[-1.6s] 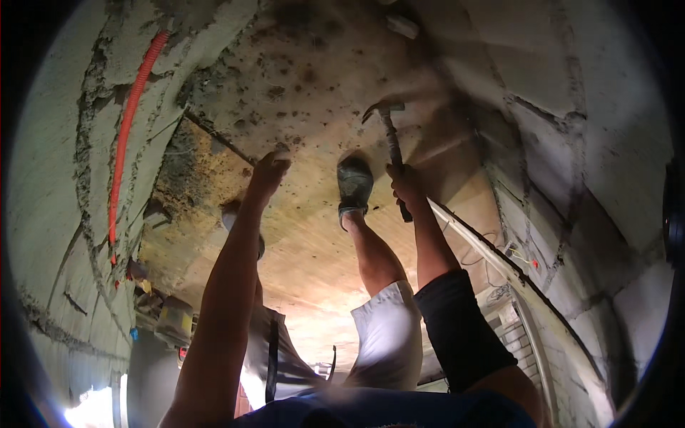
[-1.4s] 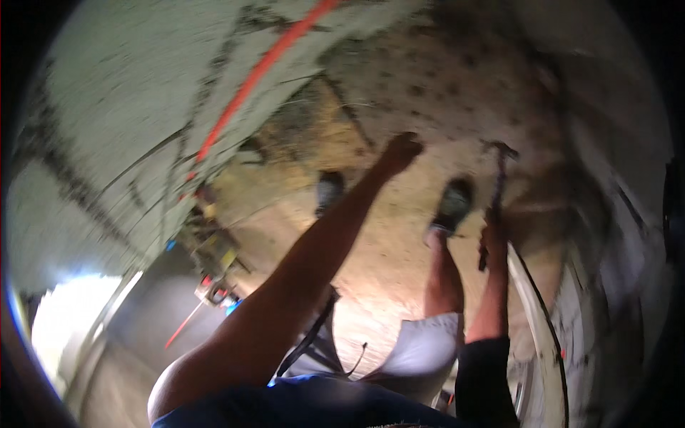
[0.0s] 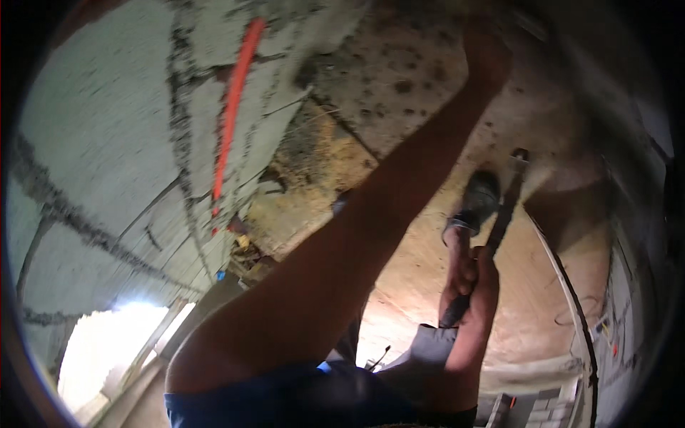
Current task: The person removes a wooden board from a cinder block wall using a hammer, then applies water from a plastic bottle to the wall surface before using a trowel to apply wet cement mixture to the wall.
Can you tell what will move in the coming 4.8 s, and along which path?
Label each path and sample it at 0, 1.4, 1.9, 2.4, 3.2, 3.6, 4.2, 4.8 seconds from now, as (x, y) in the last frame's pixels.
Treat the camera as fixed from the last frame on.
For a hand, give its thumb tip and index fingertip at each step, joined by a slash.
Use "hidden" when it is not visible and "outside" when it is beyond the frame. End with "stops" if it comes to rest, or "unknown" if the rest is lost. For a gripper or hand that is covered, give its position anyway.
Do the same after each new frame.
claw hammer with dark handle: (500, 227) (351, 218) (319, 201) (324, 204) (294, 202) (281, 191) (269, 195) (309, 188)
left hand: (510, 48)/(508, 46) (257, 124)/(264, 117) (256, 129)/(265, 121) (259, 124)/(268, 116) (256, 119)/(264, 113) (256, 122)/(260, 119) (258, 121)/(262, 115) (259, 124)/(267, 118)
right hand: (495, 252)/(483, 262) (362, 236)/(372, 234) (333, 213)/(340, 213) (333, 219)/(343, 210) (312, 203)/(314, 203) (298, 197)/(306, 193) (293, 205)/(308, 201) (322, 207)/(326, 201)

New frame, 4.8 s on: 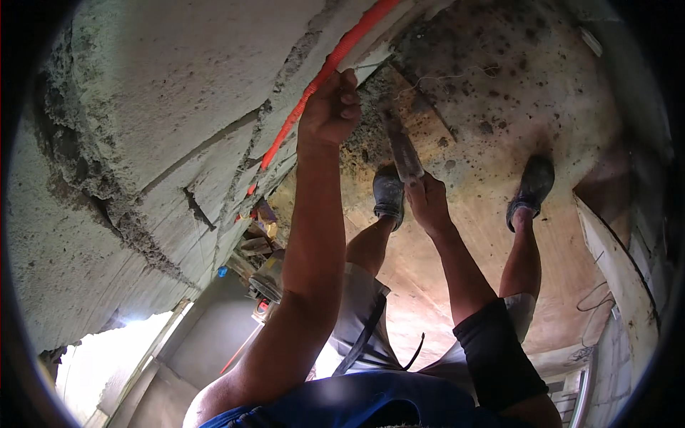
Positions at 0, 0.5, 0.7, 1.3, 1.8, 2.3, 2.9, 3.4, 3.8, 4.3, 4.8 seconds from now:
claw hammer with dark handle: (405, 153) (372, 136) (366, 135) (369, 120) (434, 146) (547, 151) (561, 184) (568, 172) stops
nail with thin tie wire: (362, 67) (359, 68) (358, 68) (363, 65) (348, 70) hidden hidden hidden hidden hidden hidden
left hand: (333, 72)/(343, 66) (333, 66)/(340, 58) (322, 69)/(329, 62) (323, 69)/(332, 61) (324, 74)/(337, 69) (395, 296)/(409, 267) (363, 371)/(359, 358) (352, 362)/(347, 347) (387, 358)/(391, 351) (388, 358)/(391, 353) (388, 365)/(395, 366)
right hand: (406, 179)/(403, 174) (380, 152)/(390, 146) (378, 155)/(385, 151) (388, 150)/(393, 150) (430, 163)/(427, 171) (555, 156)/(561, 159) (561, 212)/(562, 196) (563, 308)/(564, 303) (455, 357)/(471, 349) (400, 346)/(404, 330) (432, 324)/(441, 316)

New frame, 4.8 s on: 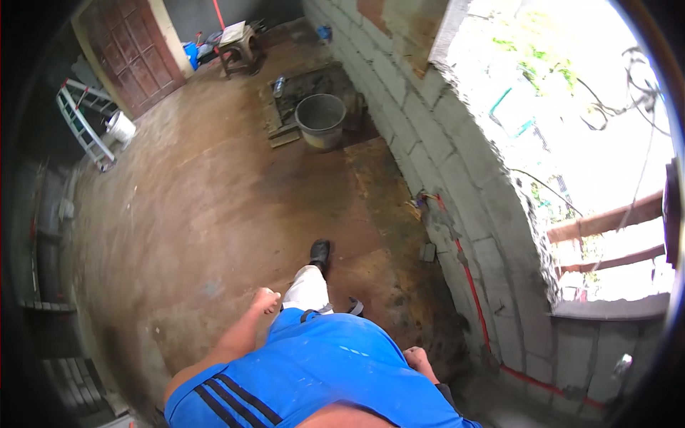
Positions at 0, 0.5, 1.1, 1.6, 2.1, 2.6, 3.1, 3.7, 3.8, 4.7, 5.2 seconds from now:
clear plastic bottle with blue label: (279, 87) (279, 87) (279, 87) (279, 87) (279, 87) (279, 87) (279, 96) (275, 78) (275, 79) (267, 59) (261, 45)
blue bottle cap: hidden (281, 77) (281, 77) (281, 77) hidden hidden hidden (280, 65) (285, 66) (283, 39) (279, 24)
left hand: (278, 291)/(275, 298) (243, 229)/(242, 234) (253, 148)/(251, 150) (231, 116)/(230, 120) (242, 81)/(241, 83) (277, 86)/(278, 89) (280, 97)/(282, 100) (278, 82)/(281, 83) (273, 85)/(279, 84) (287, 52)/(287, 57) (279, 39)/(289, 44)
right hand: (403, 350)/(403, 351) (378, 216)/(377, 219) (345, 146)/(346, 151) (286, 121)/(289, 128) (236, 121)/(237, 128) (233, 122)/(245, 129) (226, 125)/(235, 133) (234, 123)/(244, 129) (247, 108)/(261, 114) (258, 72)/(270, 81) (254, 56)/(266, 61)

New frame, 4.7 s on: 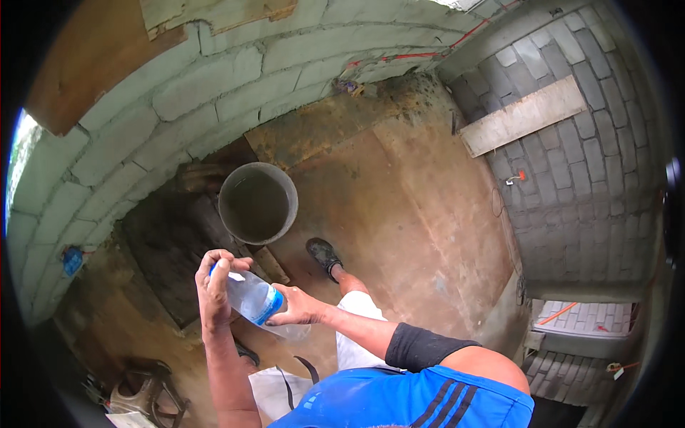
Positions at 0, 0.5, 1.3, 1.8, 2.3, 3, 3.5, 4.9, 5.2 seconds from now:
clear plastic bottle with blue label: (262, 303) (271, 318) (260, 280) (246, 249) (250, 208) hidden hidden hidden hidden
blue bottle cap: (214, 270) (206, 274) (226, 278) (229, 375) (233, 398) (242, 391) (239, 390) (238, 389) (236, 397)
left hand: (227, 257)/(235, 256) (228, 278)/(234, 240) (244, 274)/(250, 242) (160, 247)/(161, 242) (233, 392)/(231, 393) (244, 386)/(243, 387) (242, 385)/(241, 387) (242, 385)/(240, 386) (240, 392)/(238, 394)
right hand: (271, 321)/(265, 291) (292, 331)/(256, 308) (255, 295)/(245, 253) (242, 256)/(246, 228) (252, 208)/(254, 198) (262, 208)/(269, 207) (266, 208)/(272, 208) (269, 214)/(274, 212) (261, 224)/(269, 222)

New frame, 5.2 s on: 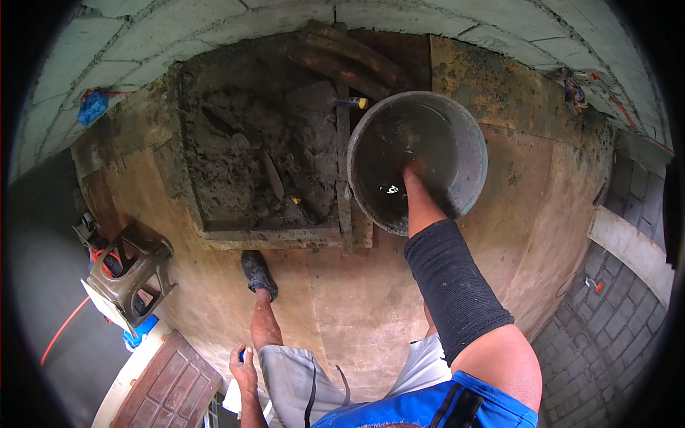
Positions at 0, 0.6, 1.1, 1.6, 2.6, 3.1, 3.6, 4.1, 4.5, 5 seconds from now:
blue bottle cap: (242, 355) (248, 351) (253, 345) (256, 343) (258, 344) (246, 330) hidden hidden hidden hidden
left hand: (248, 348)/(245, 344) (254, 344)/(251, 340) (260, 339)/(256, 334) (264, 336)/(259, 333) (265, 337)/(261, 334) (253, 322)/(251, 315) unknown
right hand: (397, 152)/(406, 154) (403, 146)/(412, 146) (419, 142)/(429, 142) (418, 144)/(429, 146) (412, 145)/(423, 143) (418, 150)/(438, 142) (633, 272)/(645, 233) unknown

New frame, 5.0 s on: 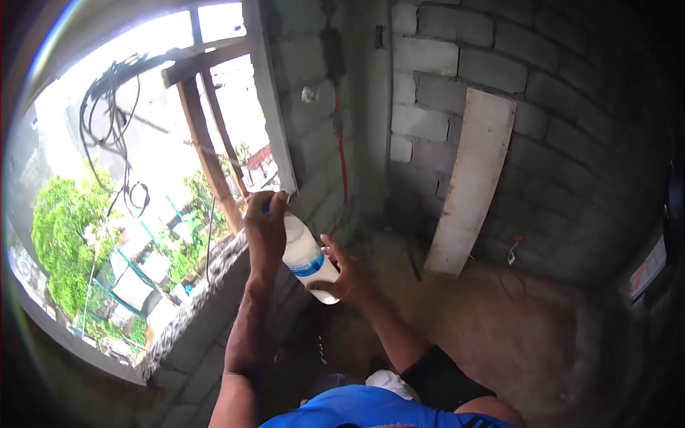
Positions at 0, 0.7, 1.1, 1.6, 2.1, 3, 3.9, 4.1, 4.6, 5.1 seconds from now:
clear plastic bottle with blue label: (305, 257) (377, 131) (362, 110) (334, 76) (301, 12) hidden hidden hidden (349, 42) (328, 70)
blue bottle cap: (267, 207) hidden hidden (318, 51) outside hidden hidden hidden (363, 52) (343, 75)
left hand: (281, 191)/(281, 197) (366, 78)/(370, 85) (348, 66)/(348, 67) (346, 84)/(335, 85) (307, 18)/outside outside outside outside (351, 38)/(353, 38) (326, 69)/(328, 65)
right hand: (308, 284)/(327, 235) (386, 164)/(370, 149) (378, 139)/(362, 130) (359, 90)/(340, 86) (385, 65)/(395, 57) (380, 72)/(388, 65) stops

